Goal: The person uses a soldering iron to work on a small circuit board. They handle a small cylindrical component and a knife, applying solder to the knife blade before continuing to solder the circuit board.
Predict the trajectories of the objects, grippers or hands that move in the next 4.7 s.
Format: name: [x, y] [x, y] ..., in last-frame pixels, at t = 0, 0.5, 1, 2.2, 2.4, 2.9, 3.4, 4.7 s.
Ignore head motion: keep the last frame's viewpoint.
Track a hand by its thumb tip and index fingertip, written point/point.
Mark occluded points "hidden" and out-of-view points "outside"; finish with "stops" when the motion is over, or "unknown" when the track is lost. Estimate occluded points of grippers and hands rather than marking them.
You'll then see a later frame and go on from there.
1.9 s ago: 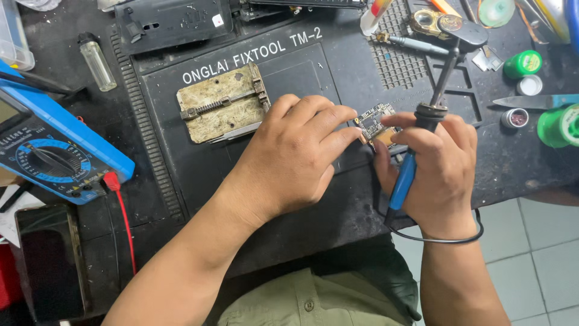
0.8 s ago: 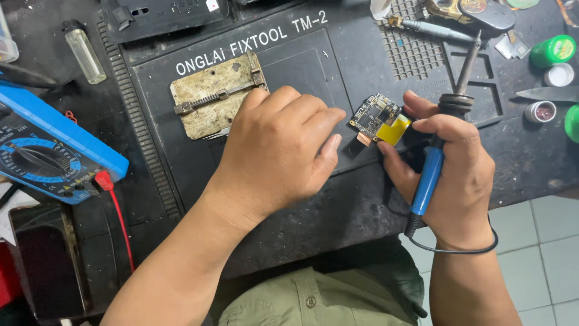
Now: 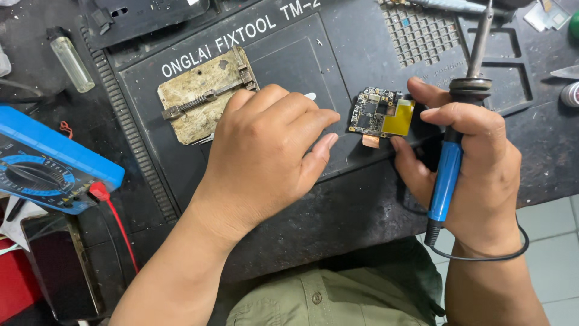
blue-handled soldering iron: [464, 110] [453, 115] [423, 106] [429, 116] [424, 116] [425, 118] [547, 125] [457, 141]
circuit board with yellow tape: [381, 114] [379, 118] [377, 121] [382, 133] stops
thin piece of solder wire: hidden [343, 130] [341, 126] [344, 123] [348, 124] [355, 133] [353, 133] hidden
left hand: [328, 135]/[332, 123] [329, 127]/[326, 131] [325, 125]/[318, 130] [323, 120]/[319, 129] [327, 128]/[321, 131] [345, 124]/[340, 138] [339, 131]/[329, 151] [298, 133]/[310, 166]
right hand: [394, 139]/[439, 119] [384, 141]/[421, 119] [355, 136]/[396, 114] [358, 129]/[398, 136] [363, 121]/[395, 135] [360, 127]/[397, 137] [567, 201]/[488, 153] [459, 132]/[465, 126]

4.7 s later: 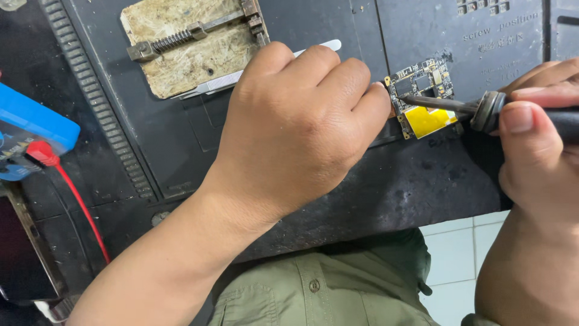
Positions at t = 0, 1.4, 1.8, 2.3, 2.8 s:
left hand: [319, 87]/[333, 133] [332, 89]/[342, 135] [358, 80]/[344, 143] [359, 88]/[349, 143] [347, 93]/[347, 147]
right hand: [516, 103]/[518, 97] [512, 105]/[511, 98] [515, 109]/[515, 99] [525, 108]/[522, 98] [525, 111]/[522, 96]

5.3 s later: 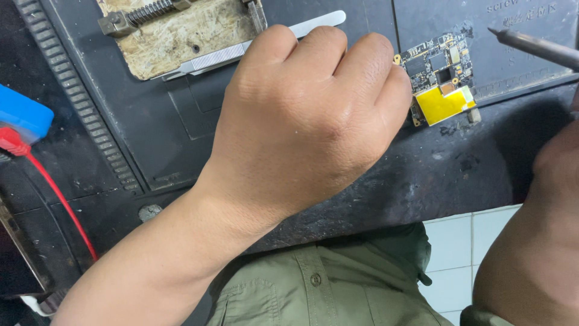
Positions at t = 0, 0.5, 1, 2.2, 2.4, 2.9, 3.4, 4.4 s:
circuit board with yellow tape: [438, 81] [438, 81] [438, 81] [438, 81] [438, 81] [438, 81] [438, 81] [458, 54]

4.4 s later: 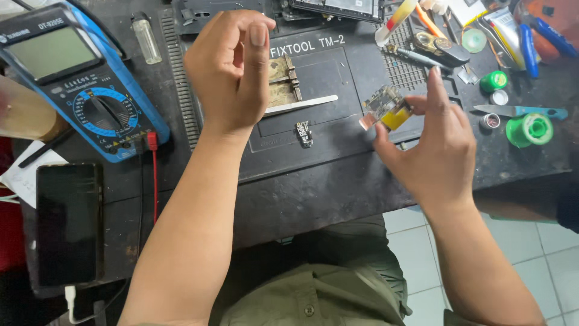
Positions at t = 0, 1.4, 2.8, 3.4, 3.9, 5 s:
circuit board with yellow tape: [387, 109] outside [387, 2] [385, 16] [381, 11] outside
small narrow black circuit board: [305, 134] [294, 60] [287, 64] [284, 63] [286, 64] [296, 56]
left hand: [258, 28]/[274, 33] [225, 10]/[304, 24] [272, 35]/[297, 32] [255, 25]/[296, 29] [256, 27]/[301, 28] [260, 35]/[295, 7]
right hand: [383, 121]/[435, 75] outside [383, 30]/outside [380, 39]/outside [374, 38]/outside [392, 14]/outside

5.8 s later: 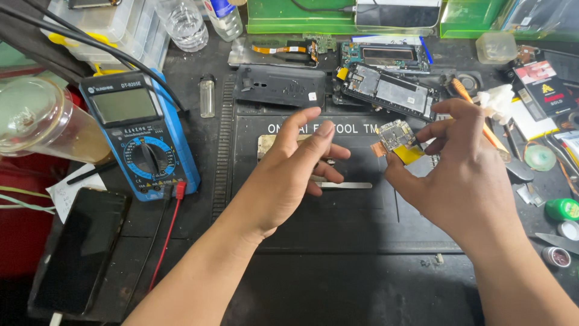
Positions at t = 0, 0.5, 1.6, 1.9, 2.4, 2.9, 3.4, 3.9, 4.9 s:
circuit board with yellow tape: [400, 141] [378, 161] [379, 161] [378, 161] [391, 171] [403, 179] stops
small narrow black circuit board: [329, 163] [322, 219] [315, 221] [311, 214] [309, 207] stops
silver tweezers: [333, 185] [333, 185] [333, 185] [333, 185] [333, 185] [333, 185] [333, 185] [320, 180] [315, 123]
left hand: [325, 126]/[324, 111] [306, 210]/[307, 173] [328, 236]/[300, 177] [319, 227]/[304, 170] [312, 222]/[300, 162] [311, 224]/[299, 165] [269, 175]/[265, 194] [301, 179]/[288, 173] [297, 123]/[302, 124]
right hand: [383, 163]/[439, 115] [364, 176]/[400, 132] [364, 173]/[395, 136] [369, 176]/[396, 137] [379, 186]/[424, 150] [387, 191]/[436, 147] [520, 113]/[527, 153] [542, 113]/[503, 134] outside/[578, 159]

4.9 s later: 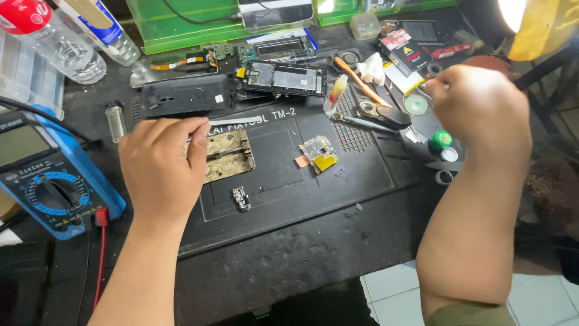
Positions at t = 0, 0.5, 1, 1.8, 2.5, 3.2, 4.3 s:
small spool of copper wire: hidden hidden hidden [260, 155] [253, 153] [235, 153] [231, 162]
left hand: [200, 125]/[206, 126] [197, 154]/[189, 124] [159, 152]/[169, 134] [243, 167]/[250, 139] [252, 169]/[235, 130] [236, 164]/[236, 137] [248, 162]/[235, 138]
right hand: [439, 86]/[439, 101] [425, 66]/[442, 65] [424, 82]/[428, 92] [283, 150]/[282, 150] [279, 157]/[282, 154] [278, 155]/[279, 140] [286, 139]/[292, 144]

